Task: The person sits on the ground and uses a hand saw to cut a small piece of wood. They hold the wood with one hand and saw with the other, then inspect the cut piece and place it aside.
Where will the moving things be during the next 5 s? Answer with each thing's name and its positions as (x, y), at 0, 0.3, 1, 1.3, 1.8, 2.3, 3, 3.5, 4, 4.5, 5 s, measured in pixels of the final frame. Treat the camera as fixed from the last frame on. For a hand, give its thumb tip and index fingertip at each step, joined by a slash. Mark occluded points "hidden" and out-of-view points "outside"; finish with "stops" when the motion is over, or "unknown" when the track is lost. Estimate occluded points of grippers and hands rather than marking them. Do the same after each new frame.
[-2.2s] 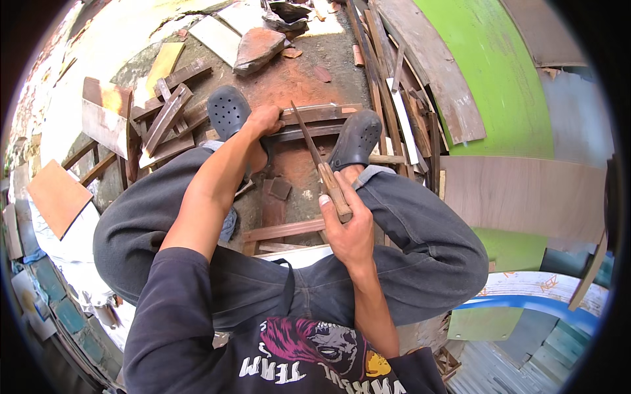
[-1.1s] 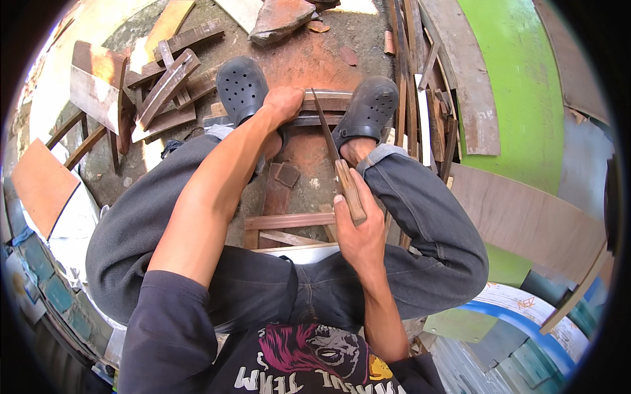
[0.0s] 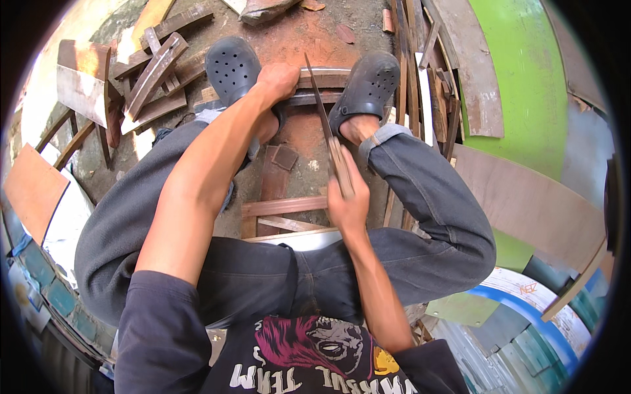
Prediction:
hand saw with wooden handle: (327, 130) (327, 123) (333, 140) (331, 140) (328, 100) (324, 87) (328, 128) (325, 123) (326, 131) (329, 142) (331, 150)
left hand: (288, 84)/(287, 82) (289, 84)/(288, 82) (295, 88)/(290, 80) (294, 87)/(290, 71) (296, 88)/(292, 70) (296, 86)/(290, 70) (292, 88)/(286, 74) stops
right hand: (333, 177)/(345, 146) (337, 171)/(346, 138) (338, 190)/(353, 156) (331, 189)/(349, 157) (334, 135)/(343, 104) (322, 125)/(332, 96) (335, 180)/(343, 146) (336, 177)/(341, 144) (338, 186)/(342, 152) (341, 201)/(345, 168) (341, 201)/(347, 167)

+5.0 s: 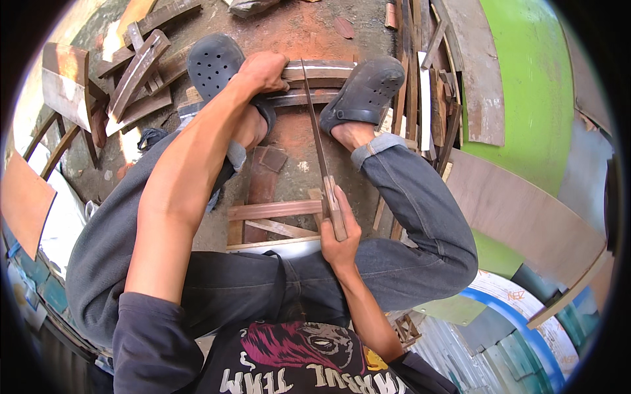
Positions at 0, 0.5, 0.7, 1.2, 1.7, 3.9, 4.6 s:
hand saw with wooden handle: (320, 158) (319, 148) (315, 81) (314, 71) (311, 74) (319, 109) (326, 171)
right hand: (328, 212)/(336, 176) (325, 198)/(335, 163) (315, 125)/(326, 96) (318, 110)/(327, 82) (315, 119)/(323, 87) (326, 162)/(334, 128) (331, 216)/(340, 183)

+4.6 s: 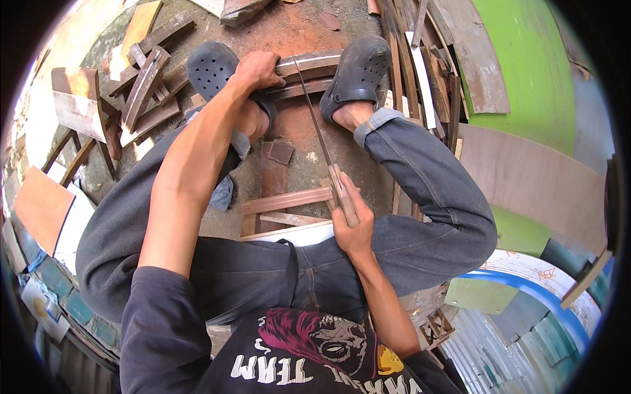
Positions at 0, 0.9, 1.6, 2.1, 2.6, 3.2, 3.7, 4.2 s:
hand saw with wooden handle: (325, 150) (324, 140) (320, 107) (313, 99) (311, 84) (307, 78) (310, 91) (366, 197)
short wood piece with white line and notched end: (300, 68) (296, 69) (306, 69) (303, 69) (306, 67) (305, 68) (304, 68) (322, 62)
left hand: (280, 83)/(273, 68) (275, 85)/(270, 66) (282, 86)/(276, 73) (281, 85)/(275, 70) (285, 82)/(279, 69) (285, 84)/(280, 66) (283, 84)/(276, 65) (292, 85)/(276, 60)
right hand: (336, 194)/(340, 159) (340, 200)/(342, 164) (340, 159)/(340, 127) (332, 147)/(333, 116) (330, 129)/(331, 99) (323, 125)/(326, 95) (319, 130)/(324, 100) (372, 265)/(385, 233)

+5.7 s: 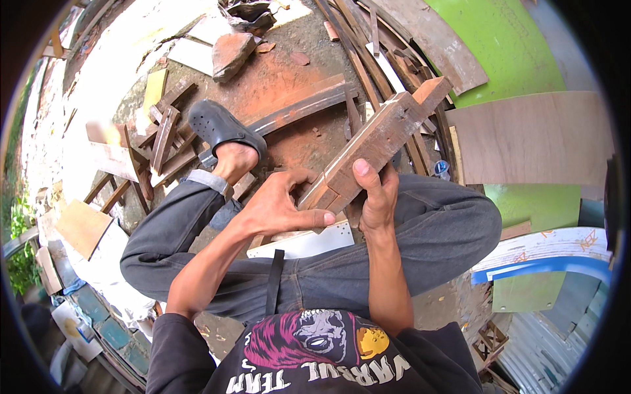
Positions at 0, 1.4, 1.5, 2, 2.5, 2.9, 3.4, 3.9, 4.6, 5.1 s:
hand saw with wooden handle: hidden (352, 127) (351, 125) (358, 135) (351, 130) (289, 145) (292, 144) (295, 150) (291, 128) (272, 107)
short wood piece with white line and notched end: (370, 148) (337, 198) (337, 195) (323, 117) (295, 107) (294, 110) (294, 113) (294, 114) (295, 115) (295, 104)
left hand: (332, 223)/(317, 191) (285, 207)/(288, 233) (279, 202)/(286, 226) (282, 154)/(268, 123) (271, 131)/(265, 111) (273, 132)/(265, 114) (273, 132)/(265, 118) (273, 133)/(266, 118) (275, 133)/(272, 120) (274, 127)/(268, 116)
right hand: (359, 162)/(356, 143) (422, 232)/(368, 158) (420, 227)/(368, 156) (357, 155)/(370, 135) (358, 188)/(377, 157) (301, 189)/(312, 158) (306, 186)/(312, 159) (310, 185)/(314, 159) (298, 165)/(305, 143) (278, 124)/(287, 109)

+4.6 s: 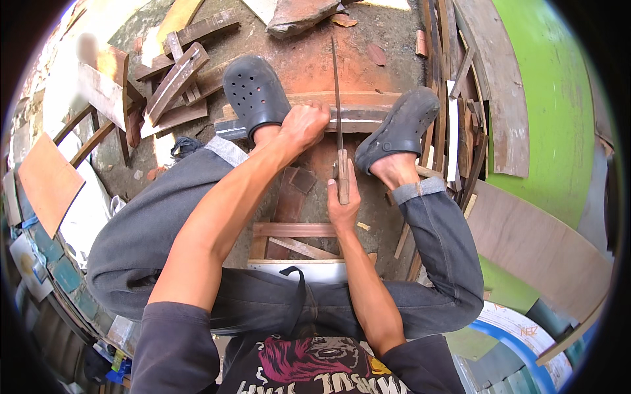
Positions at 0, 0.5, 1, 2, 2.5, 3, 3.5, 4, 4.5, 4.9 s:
hand saw with wooden handle: (340, 136) (340, 113) (342, 114) (348, 121) (355, 151) (351, 139) (357, 159) (351, 134) (359, 175) (362, 203)
short wood piece with white line and notched end: (347, 119) (353, 107) (348, 100) (343, 102) (341, 102) (344, 101) (341, 102) (345, 103) (340, 102) (341, 97)
left hand: (316, 128)/(318, 112) (318, 122)/(315, 104) (322, 110)/(317, 90) (319, 108)/(318, 95) (315, 111)/(314, 94) (318, 110)/(317, 93) (318, 110)/(316, 92) (324, 108)/(323, 90) (316, 108)/(313, 91) (315, 107)/(311, 85)
right hand: (332, 183)/(349, 160) (342, 141)/(354, 121) (350, 141)/(361, 121) (361, 147)/(366, 132) (366, 185)/(372, 161) (364, 174)/(369, 153) (367, 198)/(372, 173) (359, 168)/(365, 148) (369, 215)/(374, 190) (370, 250)/(380, 223)

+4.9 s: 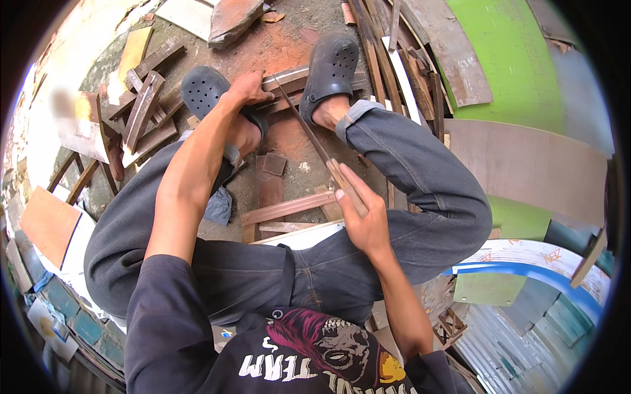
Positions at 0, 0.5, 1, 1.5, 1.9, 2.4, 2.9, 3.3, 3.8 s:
hand saw with wooden handle: (321, 153) (394, 189) (449, 162) (470, 185) (417, 175) (368, 170) (365, 156) (386, 175) (362, 179)
short wood piece with white line and notched end: (291, 81) (295, 71) (350, 103) (400, 213) (366, 208) (331, 169) (318, 142) (293, 116) (286, 112)
left hand: (270, 96)/(262, 78) (265, 85)/(277, 70) (277, 109)/(291, 120) (326, 176)/(320, 200) (329, 169)/(333, 210) (286, 79)/(293, 55) (293, 64)/(283, 58) (295, 78)/(288, 64) (272, 76)/(266, 70)
right hand: (342, 194)/(344, 168) (393, 248)/(405, 224) (435, 221)/(446, 204) (470, 251)/(462, 198) (444, 279)/(417, 213) (355, 248)/(363, 209) (351, 210)/(358, 190) (373, 231)/(384, 211) (362, 233)/(377, 205)

